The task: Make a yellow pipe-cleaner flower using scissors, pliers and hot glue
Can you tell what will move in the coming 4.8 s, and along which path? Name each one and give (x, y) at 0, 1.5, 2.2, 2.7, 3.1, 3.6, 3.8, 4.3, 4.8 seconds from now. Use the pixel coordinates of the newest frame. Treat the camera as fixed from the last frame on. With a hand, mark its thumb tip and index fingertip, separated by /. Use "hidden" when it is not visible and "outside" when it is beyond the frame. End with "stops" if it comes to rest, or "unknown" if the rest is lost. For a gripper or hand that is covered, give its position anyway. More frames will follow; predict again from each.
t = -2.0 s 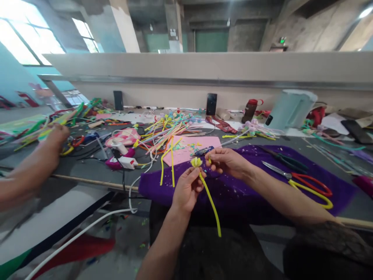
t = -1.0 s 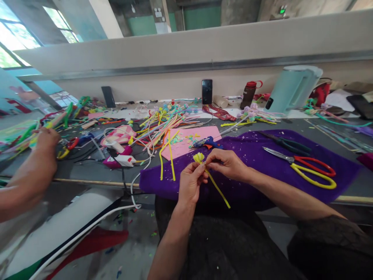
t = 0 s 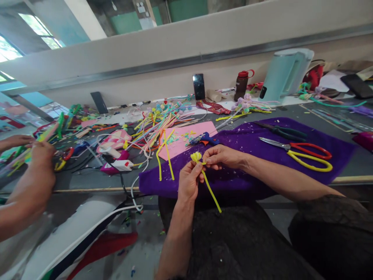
yellow pipe-cleaner flower with long stem: (202, 170) (182, 172) stops
blue hot glue gun: (203, 139) (204, 129) (209, 159) (206, 163) (206, 163) (204, 165) stops
short yellow pipe-cleaner piece: (204, 163) (180, 162) (184, 163) stops
left hand: (202, 164)/(201, 166) (178, 165)/(180, 166) (182, 165)/(183, 168) stops
right hand: (207, 163)/(206, 165) (215, 135)/(212, 135) (215, 171)/(211, 167) (212, 173)/(211, 170) (212, 173)/(213, 172) (212, 173)/(213, 173) (212, 174)/(211, 169) stops

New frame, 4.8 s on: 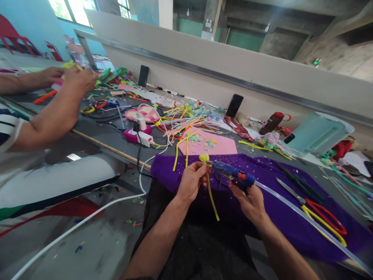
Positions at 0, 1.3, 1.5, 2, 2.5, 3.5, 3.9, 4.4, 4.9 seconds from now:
yellow pipe-cleaner flower with long stem: (207, 173) (212, 178) (214, 180) (217, 182) (217, 182) (216, 183) (213, 180) (216, 171) (218, 169)
blue hot glue gun: (235, 174) (230, 152) stops
short yellow pipe-cleaner piece: (209, 166) (216, 171) (221, 170) (228, 170) (226, 171) (226, 172) hidden hidden hidden
left hand: (209, 166)/(206, 169) (216, 171)/(214, 174) (218, 173)/(216, 178) (222, 176)/(221, 181) (222, 177)/(220, 183) (222, 176)/(220, 182) (218, 172)/(217, 177) (219, 177)/(214, 176) (223, 177)/(218, 174)
right hand: (234, 186)/(233, 184) (221, 173)/(220, 173) (227, 171)/(226, 172) (233, 170)/(230, 171) (230, 169)/(229, 172) (228, 170)/(226, 172) (238, 164)/(231, 157) (231, 181)/(229, 177) (221, 185)/(222, 182)

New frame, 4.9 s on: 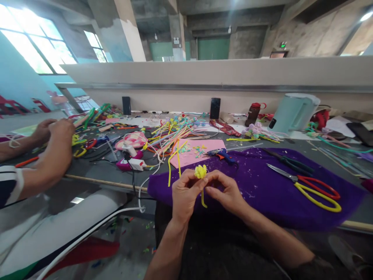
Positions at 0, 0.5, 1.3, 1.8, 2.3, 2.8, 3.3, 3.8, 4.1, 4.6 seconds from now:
yellow pipe-cleaner flower with long stem: (201, 175) (200, 170) (199, 173) (191, 175) (188, 175) (183, 174) (180, 178) (183, 165) stops
left hand: (207, 181)/(202, 180) (205, 179)/(201, 175) (202, 178)/(200, 180) (194, 173)/(192, 176) (190, 173)/(188, 176) (185, 172)/(184, 176) (181, 173)/(181, 176) (186, 163)/(185, 167) (183, 162)/(184, 169) (184, 162)/(184, 170)

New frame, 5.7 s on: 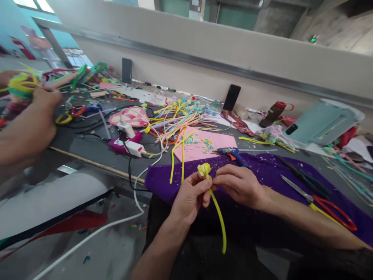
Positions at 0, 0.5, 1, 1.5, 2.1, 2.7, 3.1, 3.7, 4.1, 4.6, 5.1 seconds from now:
yellow pipe-cleaner flower with long stem: (207, 180) (230, 193) (224, 193) (225, 194) (217, 190) (210, 182) (207, 183) (213, 184) stops
blue hot glue gun: (233, 154) (233, 154) (233, 154) (233, 154) (233, 154) (232, 152) (241, 148) (257, 173) (250, 187) (247, 185) (244, 184)
short yellow pipe-cleaner piece: hidden (234, 193) (231, 195) (232, 196) (224, 184) (215, 173) (209, 171) (214, 174) stops
left hand: (212, 181)/(207, 179) (235, 194)/(229, 193) (230, 194)/(227, 194) (231, 195)/(229, 193) (222, 185)/(220, 190) (213, 174)/(211, 179) (207, 172)/(207, 176) (215, 173)/(211, 178) (215, 175)/(211, 179) stops
right hand: (222, 184)/(214, 184) (237, 196)/(237, 197) (235, 197)/(233, 197) (238, 197)/(234, 196) (238, 182)/(233, 183) (237, 160)/(241, 159) (246, 161)/(244, 156) (251, 193)/(246, 187) (248, 204)/(246, 201) (246, 202)/(242, 186) (244, 201)/(241, 183)

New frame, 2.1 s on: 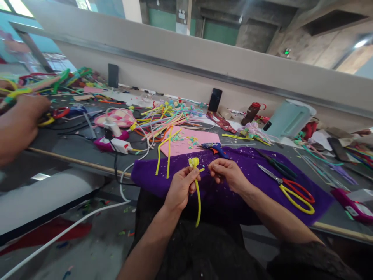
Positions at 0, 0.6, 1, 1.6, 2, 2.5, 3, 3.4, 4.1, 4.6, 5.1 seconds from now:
yellow pipe-cleaner flower with long stem: (195, 175) (189, 169) (187, 171) (193, 172) stops
blue hot glue gun: (214, 148) (215, 148) (219, 142) (229, 160) (225, 173) (222, 172) (219, 172) (219, 172) (217, 172) (216, 173) (222, 171)
short yellow pipe-cleaner piece: (202, 170) (194, 161) (189, 160) (194, 163) stops
left hand: (199, 170)/(199, 175) (192, 161)/(191, 167) (187, 161)/(188, 166) (194, 162)/(191, 167) (195, 163)/(192, 168) stops
right hand: (212, 167)/(210, 169) (218, 153)/(222, 153) (223, 152)/(222, 148) (225, 176)/(221, 171) (223, 186)/(223, 185) (222, 185)/(219, 172) (220, 184)/(218, 170) (219, 185)/(218, 171) (219, 185)/(216, 171) (219, 184)/(216, 172) (223, 183)/(220, 173)

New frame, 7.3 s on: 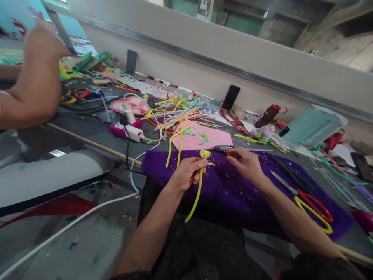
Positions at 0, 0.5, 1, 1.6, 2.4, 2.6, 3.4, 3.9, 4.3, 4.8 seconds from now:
yellow pipe-cleaner flower with long stem: (202, 170) (201, 170) (205, 172) (206, 174) (206, 175) (205, 175) (208, 171) (212, 169) stops
left hand: (208, 162)/(204, 167) (209, 162)/(205, 167) (214, 165)/(207, 171) (216, 166)/(208, 173) stops
right hand: (228, 158)/(227, 155) (213, 165)/(210, 165) (224, 162)/(219, 162) (220, 165)/(216, 166) (219, 166)/(217, 165) (219, 166)/(215, 165) (223, 171)/(220, 167) (220, 171)/(219, 171) (222, 169)/(220, 171) (226, 169)/(223, 168)

